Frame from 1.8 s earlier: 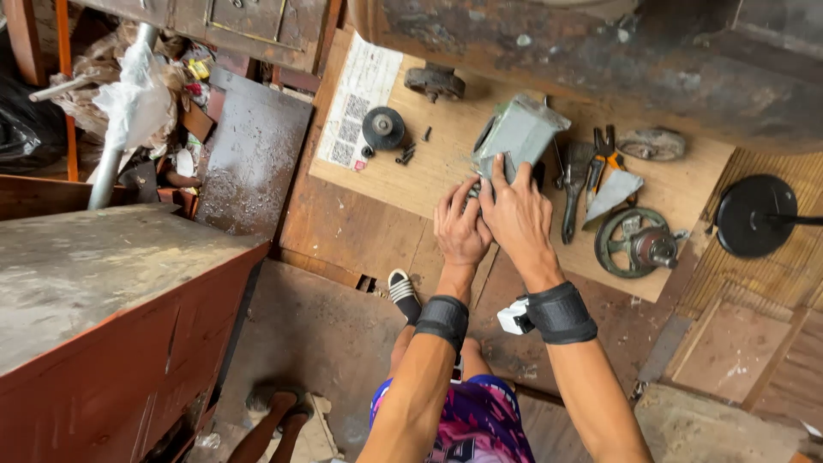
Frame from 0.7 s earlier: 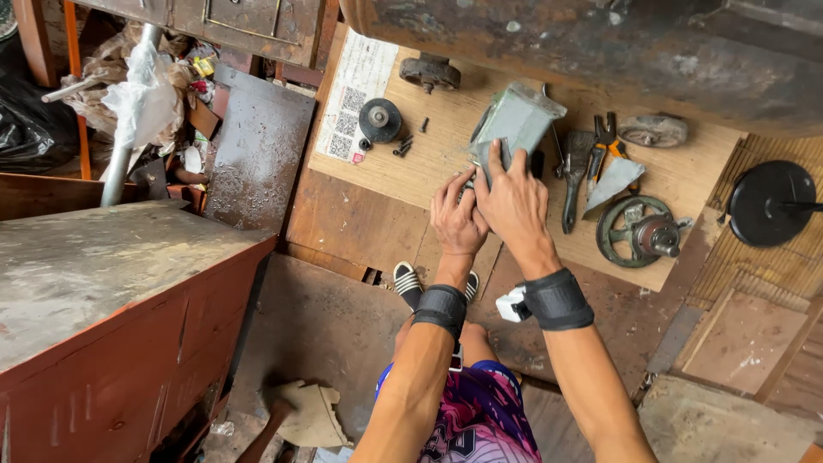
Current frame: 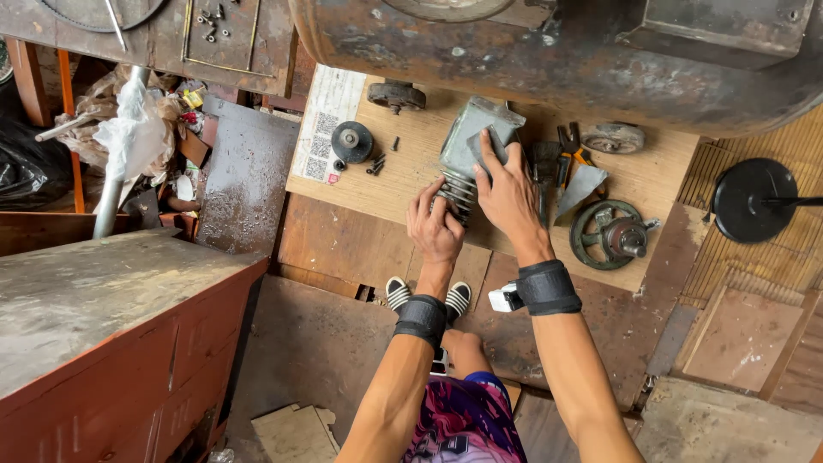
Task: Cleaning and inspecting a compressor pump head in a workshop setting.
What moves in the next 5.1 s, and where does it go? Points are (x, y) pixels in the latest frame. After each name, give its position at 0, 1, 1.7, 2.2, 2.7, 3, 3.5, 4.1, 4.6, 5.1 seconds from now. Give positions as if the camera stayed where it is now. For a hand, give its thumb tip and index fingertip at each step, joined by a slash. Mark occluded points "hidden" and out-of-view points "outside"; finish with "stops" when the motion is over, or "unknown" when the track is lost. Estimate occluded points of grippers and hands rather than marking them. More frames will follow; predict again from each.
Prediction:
grey sandpaper piece: (486, 145) (466, 175) (429, 163) (456, 155) (459, 125) (455, 137) (465, 130) (473, 116) (470, 126) (463, 145)
grey finned compressor pump head: (473, 152) (482, 156) (476, 157) (477, 150) (479, 145) (486, 140) (495, 136) (496, 136) (488, 141) (487, 142)
left hand: (446, 208)/(447, 207) (450, 205)/(452, 197) (415, 166)/(419, 157) (470, 156)/(442, 149) (476, 125)/(444, 126) (473, 136)/(444, 132) (481, 130)/(449, 131) (487, 109)/(455, 114) (487, 122)/(449, 123) (481, 143)/(444, 140)
right hand: (475, 170)/(485, 135) (460, 197)/(469, 160) (469, 190)/(493, 162) (466, 184)/(490, 163) (471, 190)/(472, 180) (473, 187)/(469, 184) (477, 185)/(472, 182) (479, 186)/(472, 183) (474, 186)/(467, 187) (474, 189)/(468, 189)

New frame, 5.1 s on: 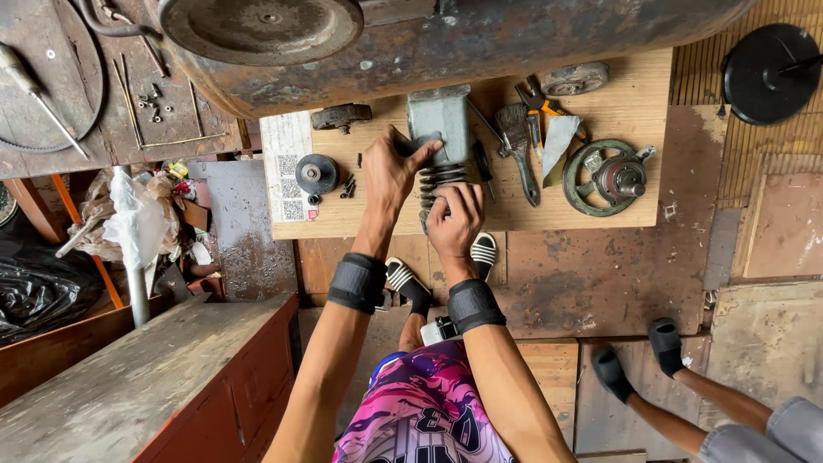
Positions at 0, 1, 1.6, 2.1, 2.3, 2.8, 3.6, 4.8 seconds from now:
grey sandpaper piece: (423, 150) (426, 142) (366, 295) (355, 314) (364, 325) (382, 305) (390, 184) (407, 128)
grey finned compressor pump head: (442, 143) (439, 151) (434, 191) (436, 189) (437, 188) (439, 187) (431, 156) (425, 140)
left hand: (439, 143)/(404, 151) (438, 137)/(405, 147) (362, 297)/(358, 296) (357, 318)/(358, 314) (363, 329)/(360, 323) (386, 308)/(378, 305) (388, 183)/(386, 188) (413, 131)/(385, 138)
right hand: (445, 193)/(439, 195) (443, 196)/(436, 196) (458, 184)/(455, 185) unknown

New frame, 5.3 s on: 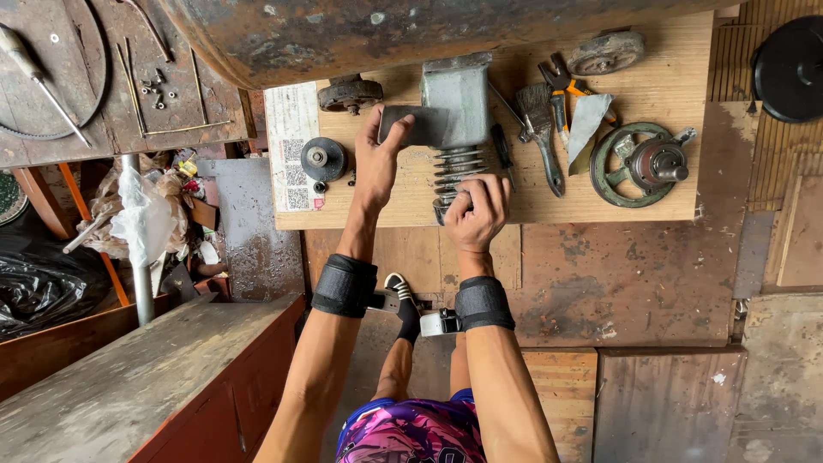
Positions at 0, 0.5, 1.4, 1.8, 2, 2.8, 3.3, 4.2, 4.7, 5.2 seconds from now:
grey sandpaper piece: (414, 126) (422, 112) (428, 135) (439, 110) (432, 129) (476, 127) (395, 141) (496, 146) (472, 142) (477, 117)
grey finned compressor pump head: (458, 126) (458, 127) (458, 126) (460, 126) (457, 125) (455, 118) (460, 129) (458, 137) (453, 138) (445, 137)
left hand: (411, 121)/(406, 124) (435, 109)/(419, 122) (439, 134)/(418, 149) (446, 122)/(416, 126) (438, 146)/(417, 117) (469, 143)/(472, 109) (400, 152)/(390, 146) (505, 189)/(465, 163) (465, 187)/(455, 166) (464, 189)/(458, 182)
right hand: (468, 191)/(462, 190) (468, 190)/(462, 189) (467, 191)/(461, 189) (468, 189)/(461, 189) (467, 189)/(461, 188) (467, 187)/(462, 189) (469, 192)/(464, 192) (495, 144)/(508, 108) (458, 129)/(481, 115) (462, 110)/(480, 107)

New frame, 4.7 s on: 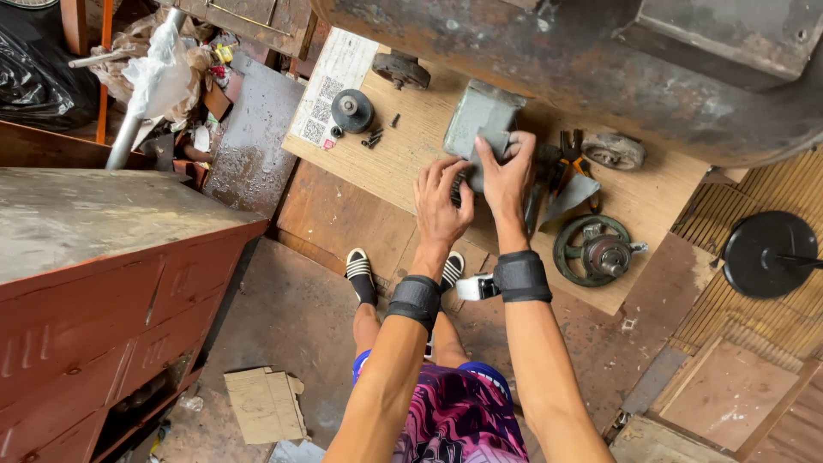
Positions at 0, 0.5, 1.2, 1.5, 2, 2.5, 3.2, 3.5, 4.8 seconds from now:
grey sandpaper piece: (489, 154) (503, 135) (500, 137) (500, 143) (501, 148) (499, 164) (506, 136) (499, 162) (490, 154)
left hand: (464, 183)/(466, 160) (462, 184)/(461, 176) (463, 185)/(463, 175) (463, 189)/(463, 179) (464, 190)/(464, 182) (461, 195)/(463, 187) stops
right hand: (483, 137)/(507, 136) (494, 123)/(509, 129) (495, 123)/(511, 120) (494, 133)/(510, 137) (497, 134)/(512, 139) (491, 146)/(508, 154) (498, 127)/(512, 133) (493, 142)/(509, 147) (480, 146)/(502, 149)

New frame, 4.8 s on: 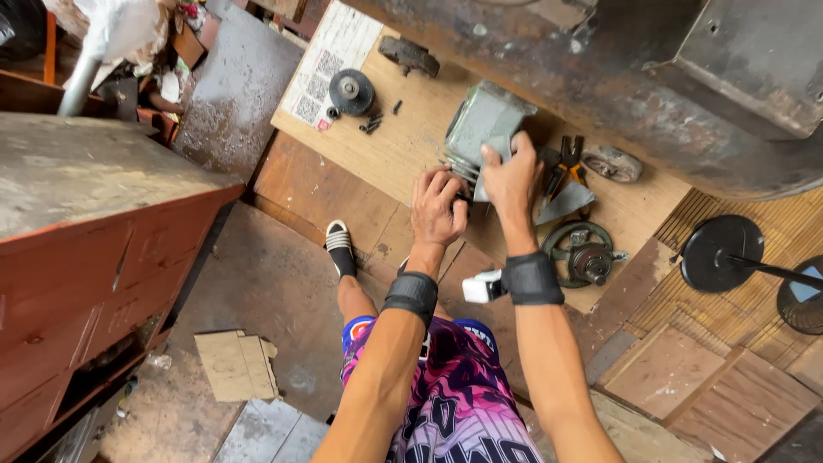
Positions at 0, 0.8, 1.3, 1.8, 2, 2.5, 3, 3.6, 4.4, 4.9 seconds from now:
grey sandpaper piece: (494, 159) (496, 136) (482, 149) (492, 159) (478, 136) (480, 137) (488, 139) (482, 135) (491, 160) (487, 196)
right hand: (485, 149)/(507, 156) (473, 130)/(509, 123) (466, 148)/(488, 133) (474, 150)/(496, 136) (463, 139)/(484, 126) (468, 141)/(490, 130) (472, 141)/(492, 134) (468, 137)/(490, 133) (477, 157)/(505, 158) (476, 193)/(500, 189)

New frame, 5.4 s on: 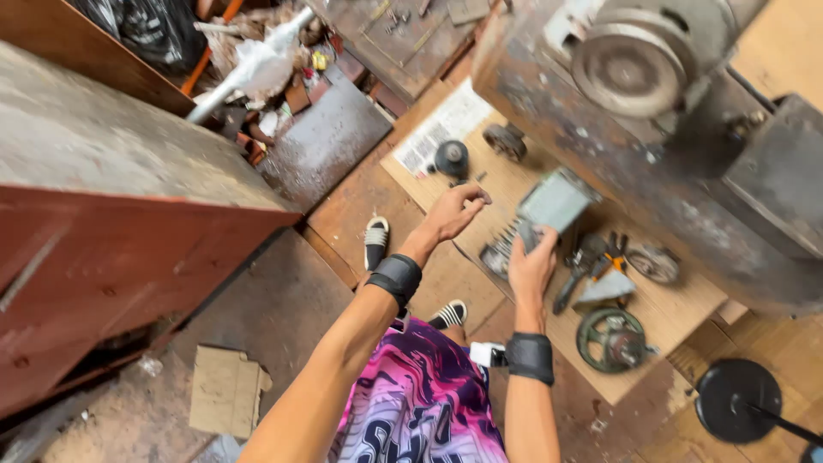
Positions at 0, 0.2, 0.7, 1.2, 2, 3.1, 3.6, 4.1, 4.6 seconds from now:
grey sandpaper piece: (529, 235) (526, 239) (530, 234) (519, 238) (534, 228) (656, 392) (659, 371) (630, 306) (633, 298)
grey finned compressor pump head: (543, 216) (543, 216) (543, 216) (543, 216) (543, 216) (580, 226) (566, 228) stops
long screwdriver with whitish handle: hidden outside outside outside (420, 85) (645, 320) (672, 320) (650, 273) (652, 263)
left hand: (480, 204)/(485, 201) (407, 123)/(411, 124) (332, 0)/(322, 2) outside (423, 112)/(423, 112) (601, 298)/(632, 273) (569, 294)/(583, 264) (565, 295)/(583, 268) (563, 292)/(582, 263)
right hand: (519, 239)/(537, 230) (518, 241)/(538, 228) (516, 233)/(539, 226) (512, 234)/(531, 229) (526, 236)/(551, 225) (637, 369)/(651, 374) (653, 349)/(668, 363) (623, 301)/(642, 310) (620, 295)/(648, 300)

